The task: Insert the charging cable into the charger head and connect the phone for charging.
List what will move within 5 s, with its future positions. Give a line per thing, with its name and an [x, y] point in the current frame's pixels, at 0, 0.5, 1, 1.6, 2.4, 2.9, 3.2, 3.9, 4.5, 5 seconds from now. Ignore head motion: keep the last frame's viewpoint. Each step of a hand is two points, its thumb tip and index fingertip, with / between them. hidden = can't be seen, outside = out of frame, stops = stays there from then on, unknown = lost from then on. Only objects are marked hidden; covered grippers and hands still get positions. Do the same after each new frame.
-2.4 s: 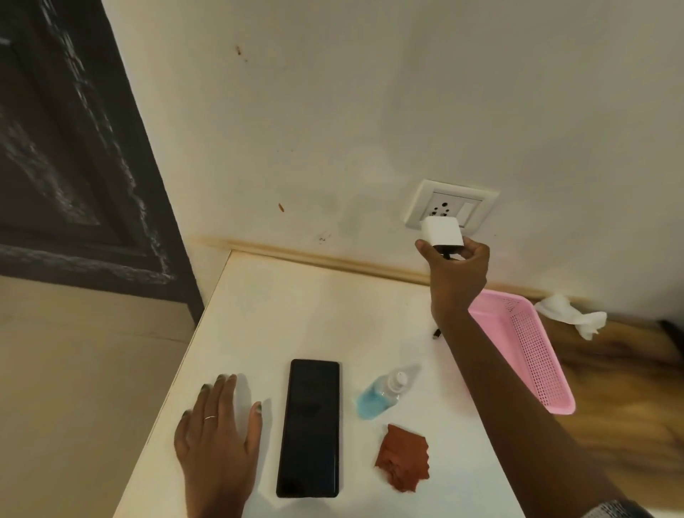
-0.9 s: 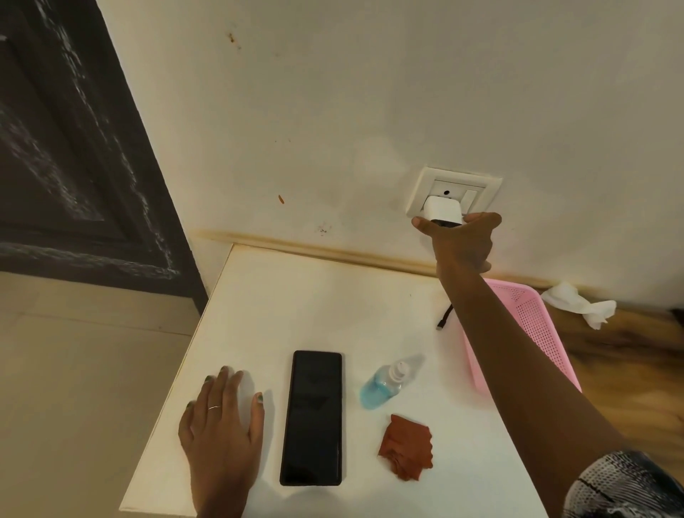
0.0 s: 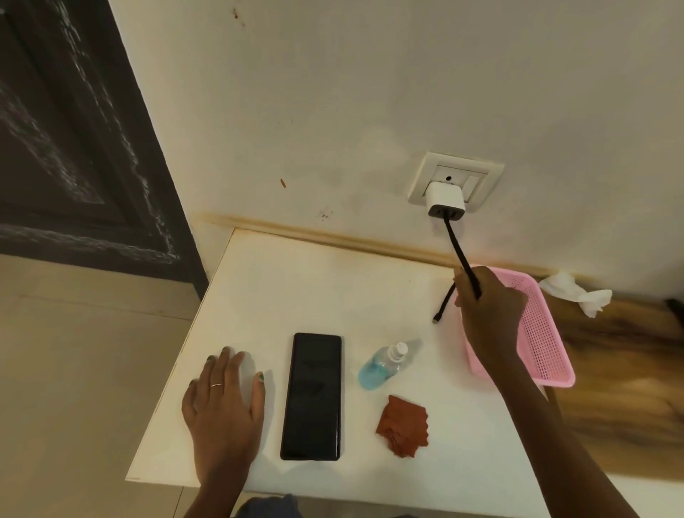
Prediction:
black charging cable: [465, 264] [488, 301] [477, 386] [371, 300] [349, 295] [351, 323] [360, 333] [367, 314] [356, 319] [355, 311]
black smartphone: [313, 395] [313, 395] [313, 395] [315, 394] [305, 376] [289, 350] [292, 348] [303, 349] [305, 349] [300, 333]
left hand: [260, 379]/[239, 362] [257, 381]/[238, 361] [262, 362]/[250, 360] [277, 399]/[287, 413] [281, 364]/[329, 375] [261, 331]/[309, 346] [263, 325]/[313, 349] [301, 326]/[323, 353] [307, 329]/[321, 354] [299, 321]/[317, 328]
right hand: [464, 269]/[460, 282] [476, 301]/[468, 317] [468, 461]/[430, 462] [324, 425]/[325, 437] [347, 395]/[335, 419] [343, 411]/[338, 438] [324, 433]/[335, 412] [344, 395]/[347, 383] [339, 397]/[341, 398] [340, 394]/[346, 389]

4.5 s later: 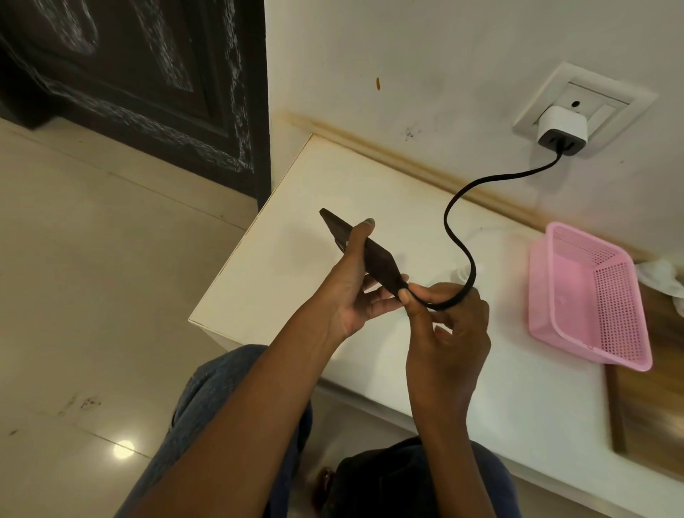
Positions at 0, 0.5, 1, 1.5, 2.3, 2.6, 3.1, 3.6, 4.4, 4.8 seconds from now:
black charging cable: [448, 208] [446, 203] [461, 227] [459, 228] [478, 254] [480, 257] [485, 263] [471, 251] [492, 272] [506, 275]
black smartphone: [367, 253] [366, 235] [357, 211] [359, 220] [388, 231] [387, 232] [388, 232] [387, 232] [393, 233] [394, 233]
left hand: [382, 223]/[386, 256] [378, 208]/[388, 229] [312, 190]/[381, 202] [329, 197]/[389, 209] [359, 202]/[418, 217] [357, 201]/[412, 214] [356, 203]/[409, 213] [356, 203]/[406, 211] [363, 204]/[414, 213] [365, 205]/[417, 215]
right hand: [405, 288]/[412, 282] [407, 287]/[416, 281] [382, 298]/[366, 315] [382, 298]/[374, 322] [565, 158]/[593, 134] [506, 149]/[569, 130] [559, 142]/[569, 142] [560, 143]/[549, 161] [568, 142]/[570, 156] [587, 191]/[604, 153]

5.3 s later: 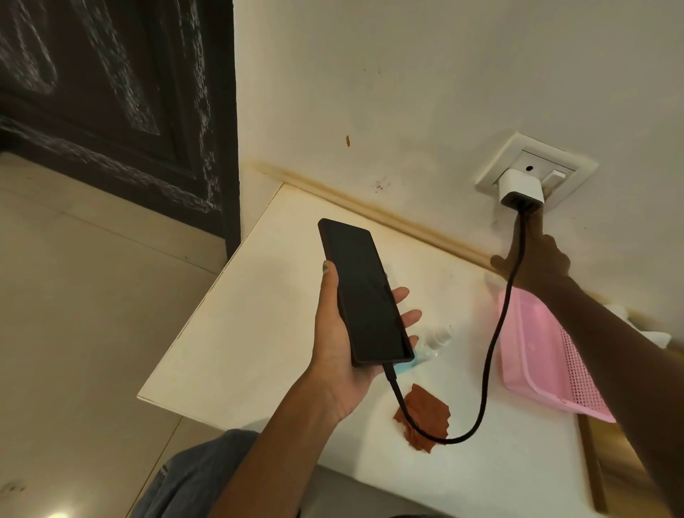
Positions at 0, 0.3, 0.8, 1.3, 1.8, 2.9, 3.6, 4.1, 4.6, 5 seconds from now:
black charging cable: [491, 350] [488, 349] [488, 348] [488, 348] [481, 341] [543, 328] [542, 242] [574, 282] [592, 277] [588, 272]
black smartphone: [364, 293] [366, 293] [367, 293] [368, 290] [368, 287] [370, 279] [479, 270] [420, 288] [403, 293] [403, 293]
left hand: [334, 269]/[388, 275] [336, 269]/[390, 275] [338, 269]/[391, 275] [337, 269]/[394, 274] [334, 267]/[394, 267] [333, 264]/[400, 259] [340, 264]/[394, 258] [335, 273]/[379, 267] [351, 284]/[380, 289] [355, 287]/[384, 291]
right hand: [497, 262]/[524, 210] [493, 260]/[530, 197] [494, 259]/[527, 210] [511, 245]/[518, 232] [559, 272]/[551, 258] [358, 355]/[397, 295] [487, 311]/[513, 272] [436, 327]/[448, 285] [430, 328]/[432, 284] [428, 332]/[441, 278]

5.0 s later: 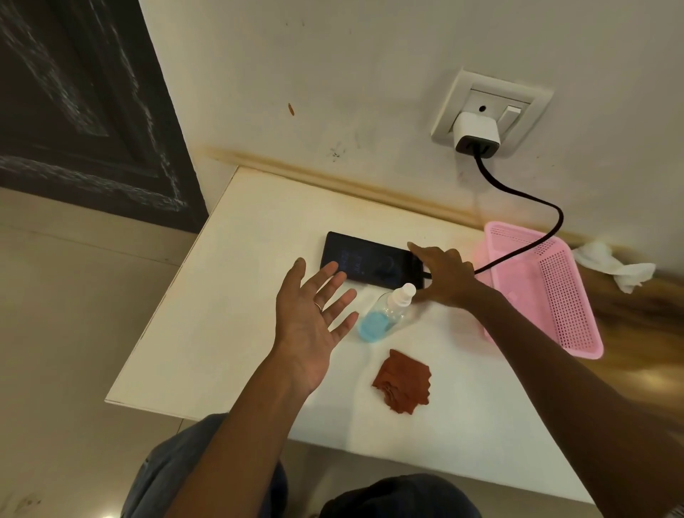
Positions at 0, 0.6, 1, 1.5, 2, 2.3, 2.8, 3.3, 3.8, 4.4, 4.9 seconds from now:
black charging cable: [559, 211] [562, 229] [561, 223] [559, 236] stops
rust-red cleaning cloth: [403, 381] [403, 381] [403, 381] [402, 382] [412, 391] [450, 427] outside outside outside outside [567, 492]
left hand: [307, 260]/[342, 261] [309, 263]/[343, 263] [322, 268]/[345, 268] [358, 326]/[364, 330] [388, 367]/[376, 361] [413, 406]/[418, 395] [444, 514]/[461, 480] outside outside [529, 487]/[514, 451] [491, 402]/[469, 395]
right hand: [404, 297]/[412, 241] [444, 283]/[443, 286] [446, 308]/[440, 297] [405, 367]/[419, 354] [408, 381]/[424, 378] [442, 413]/[455, 386] outside outside outside outside/[606, 492] [598, 476]/[615, 461]

